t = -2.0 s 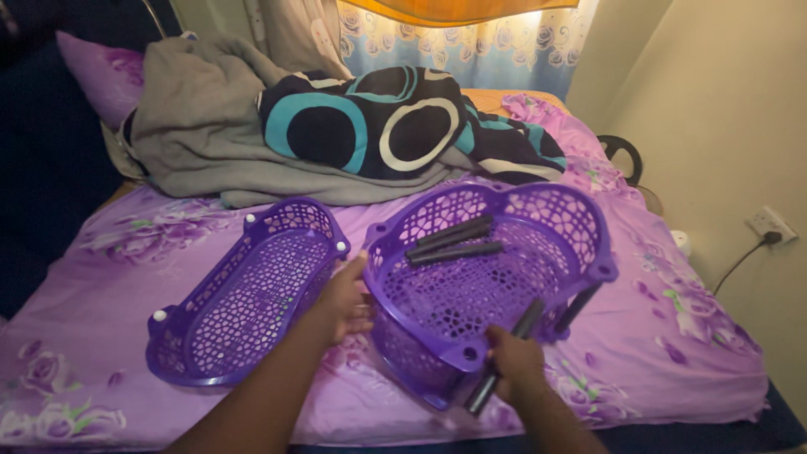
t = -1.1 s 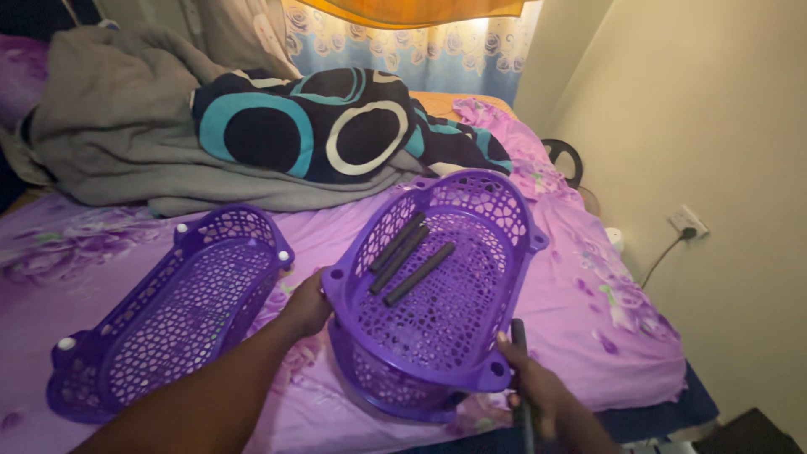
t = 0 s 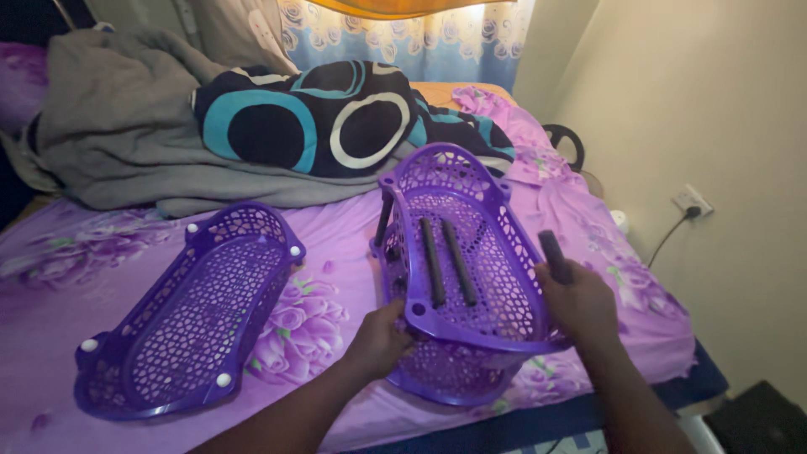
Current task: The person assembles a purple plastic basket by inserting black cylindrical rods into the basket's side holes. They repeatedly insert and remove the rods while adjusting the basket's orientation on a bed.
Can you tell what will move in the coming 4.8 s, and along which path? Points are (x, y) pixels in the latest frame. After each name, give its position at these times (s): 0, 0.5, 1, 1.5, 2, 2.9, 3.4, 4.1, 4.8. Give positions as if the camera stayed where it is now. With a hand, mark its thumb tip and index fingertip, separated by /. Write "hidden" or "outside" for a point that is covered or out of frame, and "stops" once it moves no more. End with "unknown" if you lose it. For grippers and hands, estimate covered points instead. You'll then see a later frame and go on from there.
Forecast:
two-tier purple plastic basket: (464, 271) (456, 265) (477, 229) (478, 211) (479, 203) (488, 196) (483, 203) (486, 200) (481, 202)
black cylindrical rod: (565, 288) (574, 332) (602, 272) (583, 235) (574, 193) (506, 261) (501, 268) (533, 267) (529, 261)
left hand: (418, 335)/(421, 318) (398, 337)/(404, 312) (445, 307)/(444, 285) (468, 270)/(466, 257) (469, 272)/(461, 248) (473, 281)/(469, 274) (470, 289)/(477, 281) (509, 279)/(516, 281) (472, 272)/(475, 276)
right hand: (550, 268)/(560, 274) (552, 291)/(542, 296) (578, 247)/(565, 249) (561, 216)/(549, 223) (548, 185)/(548, 172) (480, 260)/(477, 258) (485, 275)/(473, 265) (518, 276)/(502, 270) (518, 278)/(505, 273)

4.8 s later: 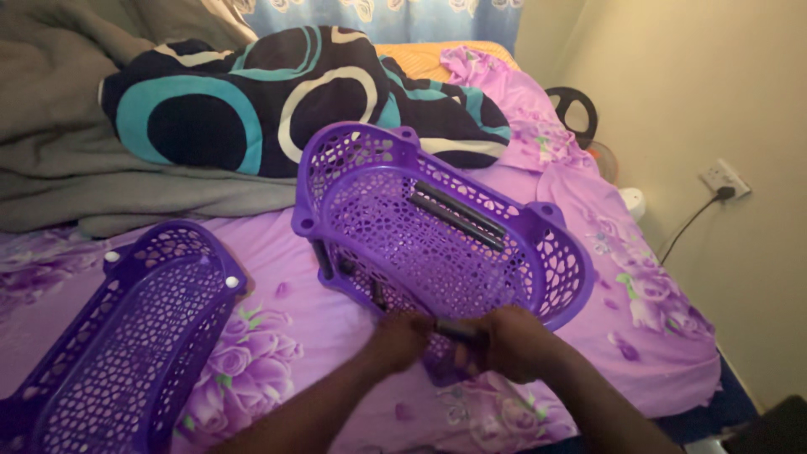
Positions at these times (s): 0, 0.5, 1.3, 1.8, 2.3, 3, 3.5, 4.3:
two-tier purple plastic basket: (438, 242) (429, 250) (430, 248) (446, 260) (457, 267) (450, 270) (452, 266) (442, 274)
black cylindrical rod: (492, 338) (582, 272) (480, 382) (578, 313) (416, 295) (384, 323) (386, 315) (364, 350)
left hand: (430, 328)/(434, 331) (302, 229)/(292, 230) (305, 222)/(303, 224) (321, 275)/(332, 267) (361, 322)/(338, 299) (350, 338)/(328, 322) (347, 334)/(340, 317) (309, 344)/(329, 345)
right hand: (476, 364)/(458, 355) (534, 246)/(528, 243) (444, 348)/(456, 338) (541, 291)/(546, 251) (376, 298)/(344, 271) (359, 322)/(355, 320) (354, 319)/(357, 317) (330, 349)/(336, 347)

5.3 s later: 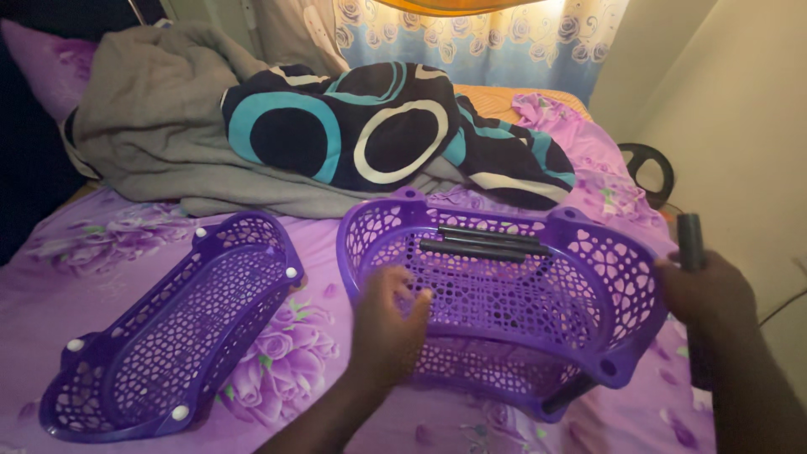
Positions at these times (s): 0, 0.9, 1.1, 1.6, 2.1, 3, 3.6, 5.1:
two-tier purple plastic basket: (502, 296) (469, 280) (469, 280) (472, 281) (466, 273) (385, 259) (384, 249) (385, 252)
black cylindrical rod: (697, 296) (597, 375) (639, 374) (617, 282) (603, 298) (459, 378) (459, 371) (472, 370)
left hand: (431, 298)/(406, 286) (457, 291)/(403, 266) (461, 306)/(399, 299) (504, 339)/(509, 361) (446, 339)/(439, 317) (325, 235)/(279, 226) (450, 354)/(463, 314) (447, 362)/(465, 333)
right hand: (657, 265)/(679, 269) (571, 345)/(575, 344) (613, 315)/(604, 341) (590, 247)/(582, 260) (571, 267)/(555, 263) (428, 349)/(434, 339) (436, 345)/(438, 337) (443, 355)/(435, 332)

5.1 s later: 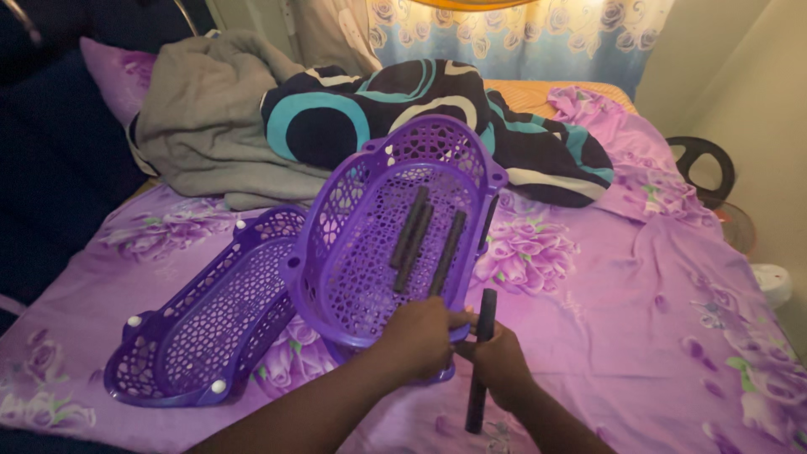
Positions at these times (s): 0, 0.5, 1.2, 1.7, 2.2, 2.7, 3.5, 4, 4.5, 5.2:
two-tier purple plastic basket: (397, 242) (393, 242) (393, 242) (399, 233) (381, 222) (398, 237) (407, 248) (411, 253) (428, 256) (512, 266)
black cylindrical rod: (480, 361) (506, 340) (526, 204) (522, 203) (502, 193) (521, 228) (535, 310) (543, 322) (563, 334) (634, 390)
left hand: (453, 350)/(473, 323) (462, 347)/(467, 329) (407, 312)/(419, 331) (397, 297)/(414, 309) (327, 270)/(355, 289) (347, 311)/(362, 325) (333, 302)/(337, 313) (339, 318)/(348, 328) (353, 308)/(357, 317) (411, 288)/(417, 302)
right hand: (452, 345)/(446, 322) (487, 318)/(480, 311) (507, 183)/(507, 188) (509, 187)/(508, 178) (487, 167)/(483, 174) (506, 194)/(497, 208) (531, 259)/(521, 274) (536, 274)/(522, 284) (567, 277)/(555, 287) (642, 336)/(629, 343)

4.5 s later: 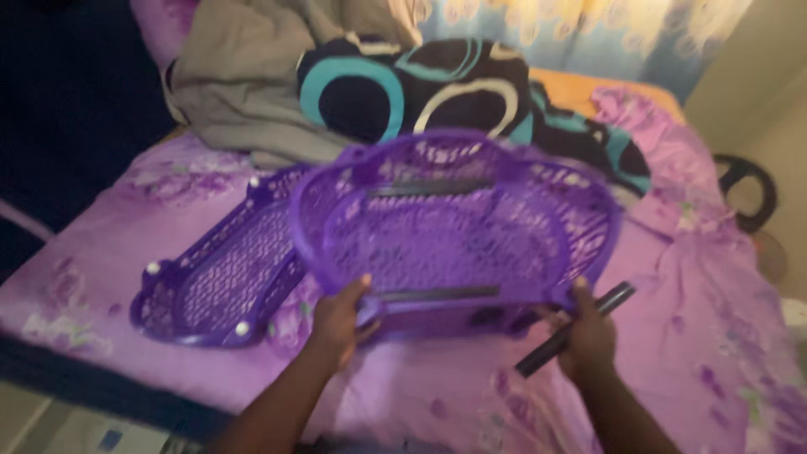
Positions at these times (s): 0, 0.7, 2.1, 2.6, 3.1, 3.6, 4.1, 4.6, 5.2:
two-tier purple plastic basket: (454, 233) (538, 253) (546, 255) (541, 254) (539, 265) (539, 265) (539, 265) (539, 265) (547, 264)
black cylindrical rod: (575, 329) (639, 393) (669, 371) (585, 328) (527, 311) (543, 301) (535, 233) (457, 238) (401, 237)
left hand: (369, 275)/(372, 285) (429, 264)/(432, 278) (424, 251)/(363, 224) (485, 261)/(483, 235) (438, 229)/(433, 214) (452, 237)/(449, 225) (413, 236)/(413, 228) (397, 255)/(405, 248) (409, 209)/(398, 190)
right hand: (588, 273)/(574, 282) (658, 341)/(641, 347) (651, 325)/(690, 329) (566, 291)/(569, 293) (512, 284)/(508, 288) (539, 271)/(527, 280) (541, 220)/(530, 226) (475, 223)/(530, 198) (433, 292)/(423, 275)

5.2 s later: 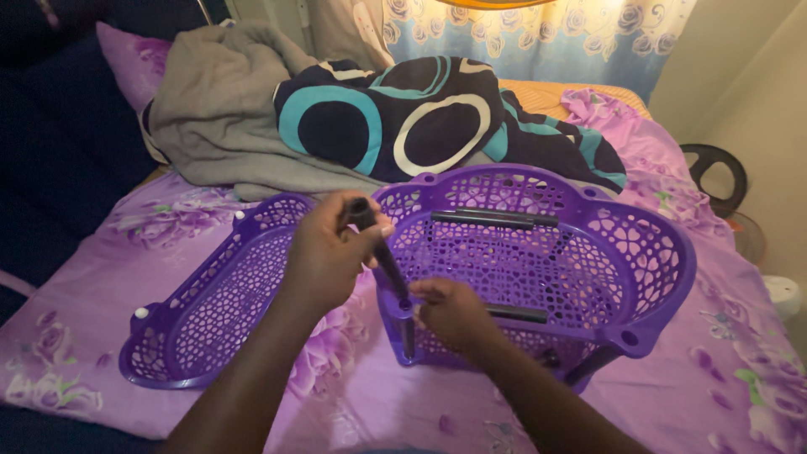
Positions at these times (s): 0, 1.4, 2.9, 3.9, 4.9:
black cylindrical rod: (382, 255) (400, 268) (403, 266) stops
left hand: (387, 226)/(375, 209) (370, 267)/(367, 232) (433, 211)/(409, 245) (444, 240)/(413, 256) (443, 255)/(415, 263)
right hand: (421, 308)/(410, 293) (395, 300)/(388, 270) (450, 326)/(445, 317) (454, 320)/(448, 312) (442, 328)/(444, 312)

